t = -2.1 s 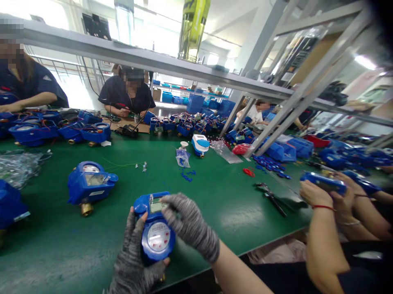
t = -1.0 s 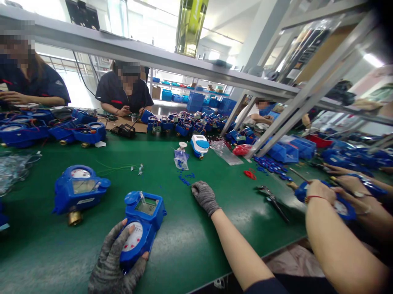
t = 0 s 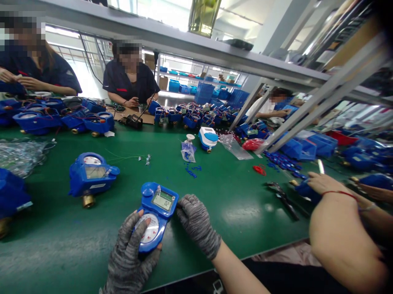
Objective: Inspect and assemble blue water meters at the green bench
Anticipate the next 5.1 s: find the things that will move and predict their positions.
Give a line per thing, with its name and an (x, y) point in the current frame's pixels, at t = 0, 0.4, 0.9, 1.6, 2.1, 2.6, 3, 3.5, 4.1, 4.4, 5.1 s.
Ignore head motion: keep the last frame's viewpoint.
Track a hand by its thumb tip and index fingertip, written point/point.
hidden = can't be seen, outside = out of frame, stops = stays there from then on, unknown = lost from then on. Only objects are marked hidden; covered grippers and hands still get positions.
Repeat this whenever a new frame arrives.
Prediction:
blue water meter with LCD and white dial: (155, 217) (155, 216) (156, 216) (145, 221) (146, 221) (146, 221) (146, 222) (146, 222) (146, 222) (148, 222) (156, 218)
green seal wire with small plastic seal: (124, 158) (124, 158) (124, 158) (124, 158) (124, 158) (124, 158) (124, 158) (124, 158) (124, 158) (124, 158) (144, 159)
left hand: (153, 239)/(148, 221) (153, 237)/(148, 220) (148, 238)/(145, 219) (130, 208)/(132, 199) (129, 208)/(131, 198) (131, 206)/(130, 194) (134, 201)/(137, 189) (135, 200)/(138, 189) (135, 201)/(137, 188) (134, 201)/(136, 189) (142, 239)/(133, 207)
right hand: (178, 208)/(176, 207) (179, 204)/(176, 202) (173, 207)/(171, 200) (199, 177)/(197, 177) (199, 180)/(197, 180) (198, 179)/(197, 180) (176, 214)/(175, 212) (175, 224)/(171, 223) (169, 218)/(165, 212) (170, 217)/(165, 209) (148, 168)/(145, 163)

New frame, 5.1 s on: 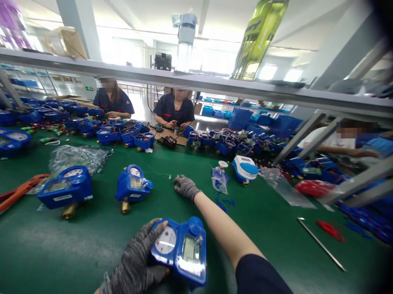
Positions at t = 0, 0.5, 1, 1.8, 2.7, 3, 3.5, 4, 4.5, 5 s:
blue water meter with LCD and white dial: (181, 248) (182, 240) stops
green seal wire with small plastic seal: (174, 179) (201, 200) outside outside outside outside outside outside outside outside
green seal wire with small plastic seal: (174, 179) (184, 182) (155, 244) (155, 280) (120, 233) (121, 235) (126, 233) (131, 235) (135, 237) (135, 238)
left hand: (164, 268)/(161, 227) (173, 259)/(173, 230) (171, 255)/(179, 253) outside/(177, 290) (144, 261)/(153, 259) (148, 262)/(156, 256) (152, 263)/(157, 254) (158, 268)/(163, 259) (162, 273)/(167, 265) (162, 272)/(167, 265)
right hand: (176, 189)/(174, 183) (208, 203)/(204, 198) (203, 293)/(186, 273) outside (280, 250)/(266, 243) outside/(280, 288) outside outside outside outside

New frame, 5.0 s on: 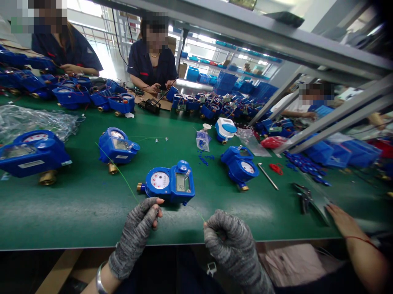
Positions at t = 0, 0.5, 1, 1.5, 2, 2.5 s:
green seal wire with small plastic seal: (201, 217) (189, 207) (193, 223) (200, 221) (194, 225) (193, 225)
green seal wire with small plastic seal: (129, 187) (158, 201) (156, 204) (154, 206) (140, 193) (140, 191)
left hand: (157, 206)/(161, 202) (184, 211)/(183, 213) (186, 250)/(188, 253) (185, 221)/(182, 217) (185, 219)/(181, 218) (188, 220)/(184, 219)
right hand: (210, 225)/(211, 232) (195, 210)/(197, 216) (194, 224)/(192, 217) (200, 225)/(199, 216) (193, 230)/(192, 219) (191, 231)/(191, 219)

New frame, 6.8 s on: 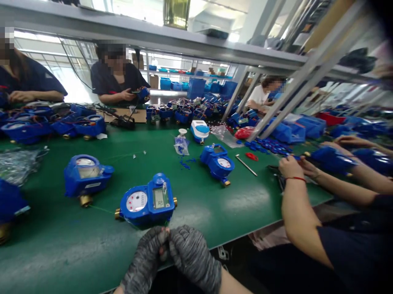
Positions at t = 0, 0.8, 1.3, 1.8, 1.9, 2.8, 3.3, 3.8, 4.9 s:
blue water meter with LCD and white dial: (148, 203) (148, 203) (148, 203) (148, 203) (148, 203) (158, 192) (153, 191) stops
green seal wire with small plastic seal: (167, 230) (167, 228) (168, 225) (168, 221) (168, 220) hidden hidden (132, 193) (132, 193)
green seal wire with small plastic seal: (118, 216) (124, 221) (117, 218) (110, 215) (110, 227) (82, 226) (61, 226) hidden (184, 227)
left hand: (168, 232)/(165, 241) (168, 226)/(167, 232) (169, 224)/(168, 230) (147, 231)/(145, 234) (144, 232)/(140, 230) (150, 179)/(151, 178) (128, 183)/(133, 177) (168, 251)/(164, 251) (128, 237)/(132, 239)
right hand: (171, 242)/(167, 242) (168, 225)/(169, 238) (169, 226)/(167, 233) (182, 181)/(178, 178) (173, 173)/(168, 170) (158, 210)/(168, 195) (165, 210)/(173, 194) (163, 246)/(153, 255) (190, 224)/(193, 231)

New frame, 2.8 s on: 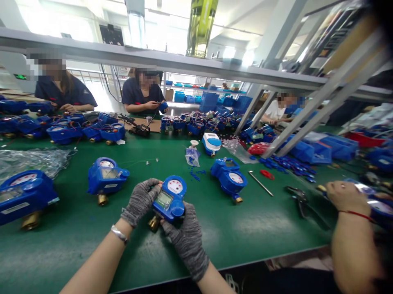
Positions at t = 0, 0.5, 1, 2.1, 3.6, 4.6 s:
green seal wire with small plastic seal: (104, 222) (89, 218) hidden (193, 240) (178, 229) (173, 223)
left hand: (163, 187)/(163, 186) (145, 187)/(148, 182) (177, 260)/(173, 260) (138, 240)/(141, 244) (142, 239)/(145, 240) (157, 241)/(160, 232)
right hand: (167, 219)/(178, 204) (175, 220)/(183, 204) (174, 252)/(163, 261) (199, 237)/(202, 245) (190, 230)/(197, 244) (181, 222)/(188, 237)

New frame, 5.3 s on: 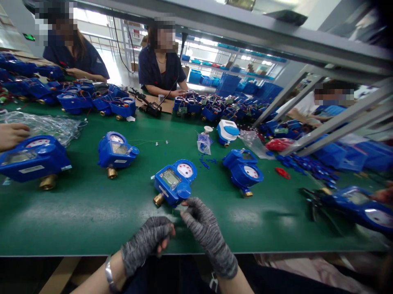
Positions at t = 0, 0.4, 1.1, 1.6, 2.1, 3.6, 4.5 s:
green seal wire with small plastic seal: (179, 209) (189, 235) (202, 219) (199, 235) (194, 235) (190, 235) (188, 232)
left hand: (173, 226)/(174, 236) (164, 238)/(171, 244) (164, 234)/(168, 233) (186, 231)/(184, 225) (186, 230)/(183, 229) (186, 232)/(185, 232) (185, 225)/(180, 234)
right hand: (184, 212)/(183, 208) (186, 242)/(184, 232) (200, 220)/(200, 211) (197, 238)/(197, 226) (192, 239)/(195, 230) (190, 237)/(191, 234) (188, 235)/(189, 231)

